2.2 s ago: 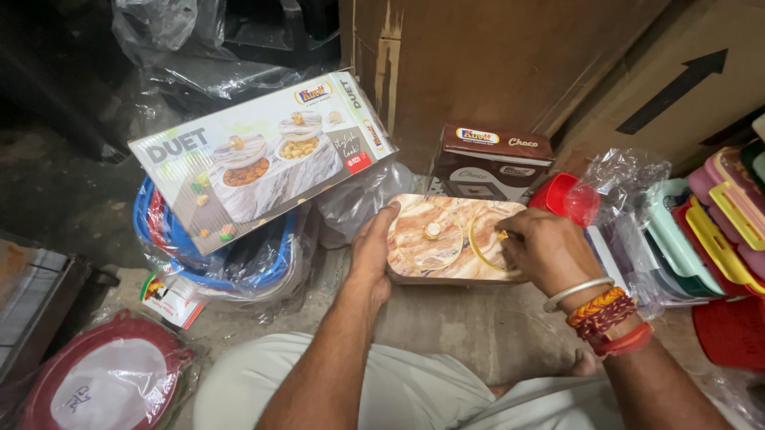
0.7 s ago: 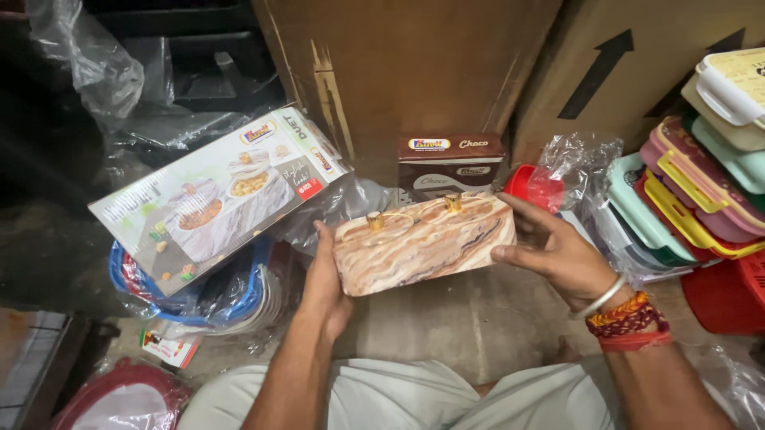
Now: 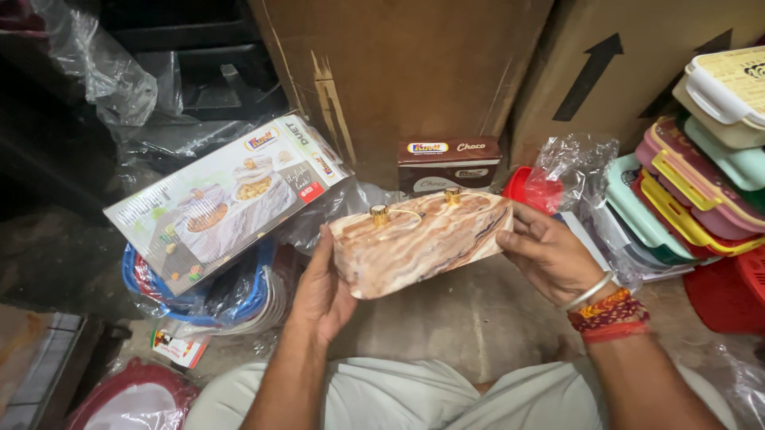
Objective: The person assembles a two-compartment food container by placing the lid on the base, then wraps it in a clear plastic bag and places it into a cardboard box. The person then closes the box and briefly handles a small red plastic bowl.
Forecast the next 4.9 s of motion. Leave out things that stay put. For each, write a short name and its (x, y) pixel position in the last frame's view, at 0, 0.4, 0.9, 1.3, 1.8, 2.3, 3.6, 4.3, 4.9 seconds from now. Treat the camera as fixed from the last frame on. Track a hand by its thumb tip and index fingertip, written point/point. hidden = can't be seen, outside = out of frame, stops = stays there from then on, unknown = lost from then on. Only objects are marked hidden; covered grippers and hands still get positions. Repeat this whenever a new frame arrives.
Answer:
marble-patterned two-compartment container: (418, 242) (411, 239) (402, 242) (421, 247) (442, 249) (425, 246) (416, 228) (413, 226) (414, 221)
round marble-patterned lid with gold knob: (452, 199) (440, 195) (425, 202) (406, 211) (402, 208) (386, 217) (377, 221) (373, 202) hidden
left hand: (323, 229)/(363, 222) (316, 228)/(368, 212) (349, 235)/(360, 214) (408, 265)/(374, 232) (356, 235)/(366, 238) (326, 223)/(360, 221) (334, 243)/(339, 217) (325, 238)/(332, 222) (326, 234)/(336, 224)
right hand: (499, 235)/(484, 202) (494, 219)/(484, 198) (463, 232)/(464, 215) (475, 225)/(443, 228) (500, 217)/(465, 224) (509, 194)/(461, 216) (500, 214)/(488, 214) (500, 237)/(485, 216) (502, 226)/(486, 218)

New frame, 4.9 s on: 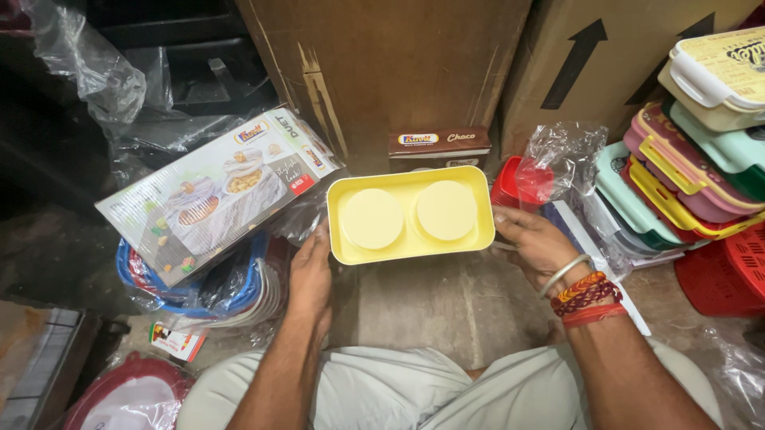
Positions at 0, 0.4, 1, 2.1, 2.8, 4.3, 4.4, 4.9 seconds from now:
marble-patterned two-compartment container: (410, 215) (410, 213) (411, 218) (418, 206) (412, 208) (417, 200) (419, 199) (399, 215)
round marble-patterned lid with gold knob: hidden hidden hidden (383, 228) (374, 214) hidden hidden hidden
left hand: (323, 229)/(333, 219) (324, 230)/(334, 220) (324, 232)/(339, 220) (335, 234)/(342, 224) (331, 231)/(338, 217) (341, 223)/(374, 223) (344, 225)/(377, 226) (357, 225)/(364, 219)
right hand: (497, 217)/(482, 210) (498, 220)/(482, 207) (500, 226)/(483, 210) (502, 205)/(489, 203) (498, 206)/(486, 198) (448, 249)/(463, 185) (443, 244)/(454, 190) (445, 249)/(453, 191)

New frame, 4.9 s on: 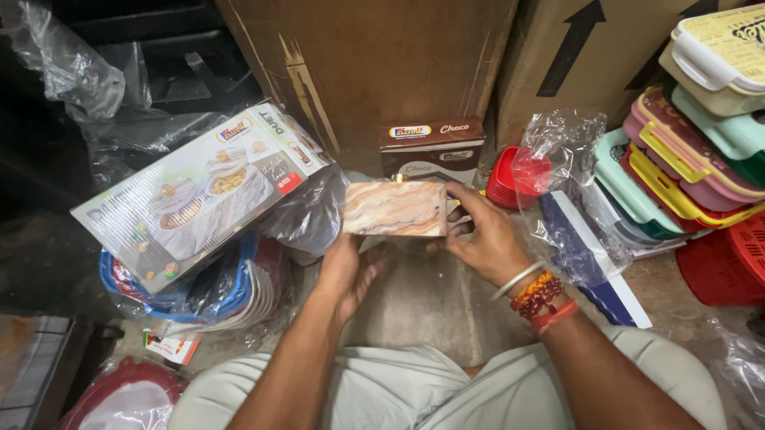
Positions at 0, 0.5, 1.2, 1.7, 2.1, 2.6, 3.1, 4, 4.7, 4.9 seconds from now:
marble-patterned two-compartment container: (396, 208) (397, 207) (403, 196) (412, 190) (422, 198) (401, 220) (396, 223) (410, 222) (416, 226) (420, 233)
round marble-patterned lid with gold knob: hidden hidden hidden hidden hidden hidden (380, 212) (386, 230) (393, 236) (396, 242)
left hand: (353, 219)/(361, 213) (429, 233)/(329, 193) (327, 226)/(320, 209) (318, 223)/(355, 209) (359, 230)/(350, 219) (342, 210)/(377, 213) (343, 220)/(369, 215) (348, 229)/(361, 215) (356, 233)/(373, 214) (361, 236)/(380, 223)
right hand: (442, 242)/(449, 183) (445, 236)/(444, 179) (456, 232)/(493, 177) (467, 213)/(485, 159) (454, 224)/(475, 162) (449, 244)/(443, 185) (415, 280)/(423, 207) (470, 215)/(479, 196) (399, 294)/(430, 216) (390, 319)/(409, 242)

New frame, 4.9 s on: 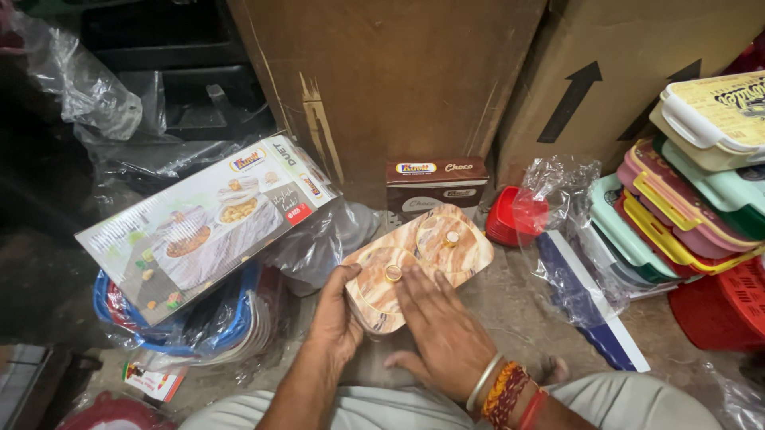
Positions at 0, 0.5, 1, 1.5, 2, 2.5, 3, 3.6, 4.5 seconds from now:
marble-patterned two-compartment container: (415, 266) (434, 288) (420, 277) (422, 295) (429, 297) (434, 289) (424, 288) (427, 294) (430, 204)
round marble-patterned lid with gold knob: (391, 275) (391, 278) (391, 282) (394, 295) (390, 296) (393, 290) (380, 290) (364, 297) (387, 210)
clear plastic bag: (563, 229) (563, 229) (563, 229) (563, 229) (563, 229) (563, 229) (563, 229) (520, 188) (390, 287)
left hand: (356, 266)/(374, 254) (370, 275)/(380, 269) (354, 270)/(377, 265) (361, 279)/(384, 272) (359, 269)/(383, 270) (354, 261)/(367, 266) (362, 267)/(373, 270) (350, 263)/(373, 263) (297, 210)/(342, 202)
right hand: (383, 355)/(405, 275) (383, 295)/(401, 262) (402, 348)/(400, 312) (461, 266)/(471, 248) (473, 254)/(459, 260) (480, 249)/(461, 254) (489, 239)/(500, 238) (523, 221)/(519, 206) (506, 200)/(480, 186)

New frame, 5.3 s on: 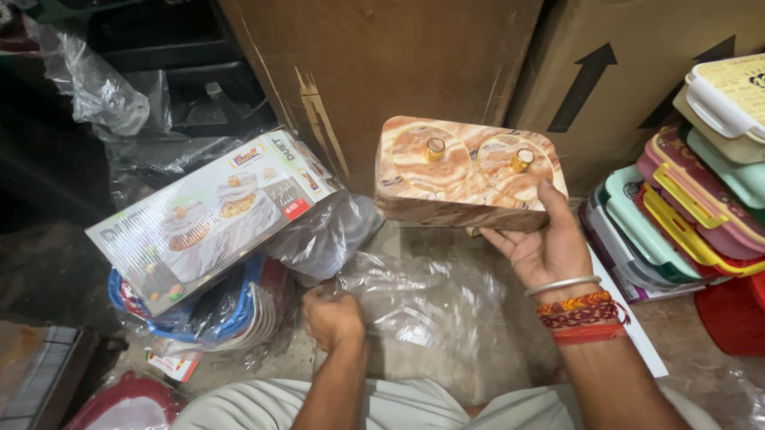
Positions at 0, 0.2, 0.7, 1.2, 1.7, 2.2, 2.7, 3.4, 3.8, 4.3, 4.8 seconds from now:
marble-patterned two-compartment container: (470, 172) (471, 172) (471, 173) (466, 172) (470, 170) (489, 165) (481, 166) (460, 187) (467, 196) (465, 196) (460, 197)
round marble-patterned lid with gold knob: (432, 155) (434, 154) (433, 156) (427, 156) (429, 152) (440, 149) (427, 163) (406, 206) (409, 219) stops
clear plastic bag: (412, 301) (431, 314) (396, 303) (376, 282) (352, 285) (380, 273) (376, 278) (367, 282) (371, 291) (372, 298) (370, 300)
left hand: (342, 296)/(320, 290) (366, 277)/(338, 265) (497, 333)/(500, 312) (447, 288)/(472, 275) (425, 255)/(401, 246) (375, 211)/(381, 196) (393, 215)/(396, 198) (380, 225)/(370, 180) (395, 227)/(384, 183) (394, 235)/(381, 193) (399, 235)/(367, 186)
right hand: (544, 181)/(515, 175) (547, 182)/(519, 176) (549, 183)/(517, 177) (543, 183)/(514, 177) (547, 181)/(517, 173) (568, 175)/(549, 162) (547, 180)/(555, 162) (517, 193)/(528, 156) (511, 200)/(535, 161) (505, 196)/(528, 165) (503, 197)/(520, 169)

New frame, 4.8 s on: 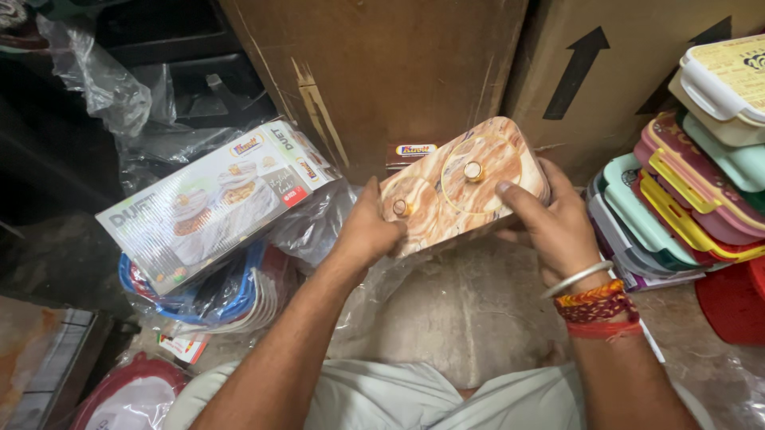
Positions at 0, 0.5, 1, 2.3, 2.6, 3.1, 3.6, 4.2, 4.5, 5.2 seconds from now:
marble-patterned two-compartment container: (463, 188) (455, 191) (464, 182) (467, 187) (490, 159) (494, 127) (480, 138) (474, 142) (484, 151) (476, 182)
round marble-patterned lid with gold knob: (408, 207) (403, 218) (404, 205) (420, 176) (435, 149) (425, 135) (412, 161) (405, 185) (419, 204) (427, 232)
clear plastic bag: (373, 289) (366, 295) (365, 289) (299, 310) (302, 299) (411, 246) (397, 250) (435, 261) (422, 267) (395, 273)
left hand: (402, 225)/(371, 178) (395, 232)/(374, 175) (396, 215)/(372, 164) (365, 251)/(366, 229) (370, 224)/(366, 217) (373, 212)/(379, 172) (365, 210)/(363, 197) (390, 235)/(396, 204) (386, 235)/(387, 199) (397, 233)/(393, 175)
right hand: (504, 187)/(523, 159) (479, 208)/(509, 151) (507, 188)/(526, 149) (531, 171)/(543, 166) (567, 157)/(576, 135) (560, 154)/(602, 105) (551, 174)/(584, 109) (550, 192)/(583, 100) (550, 201)/(577, 104) (522, 195)/(536, 124)

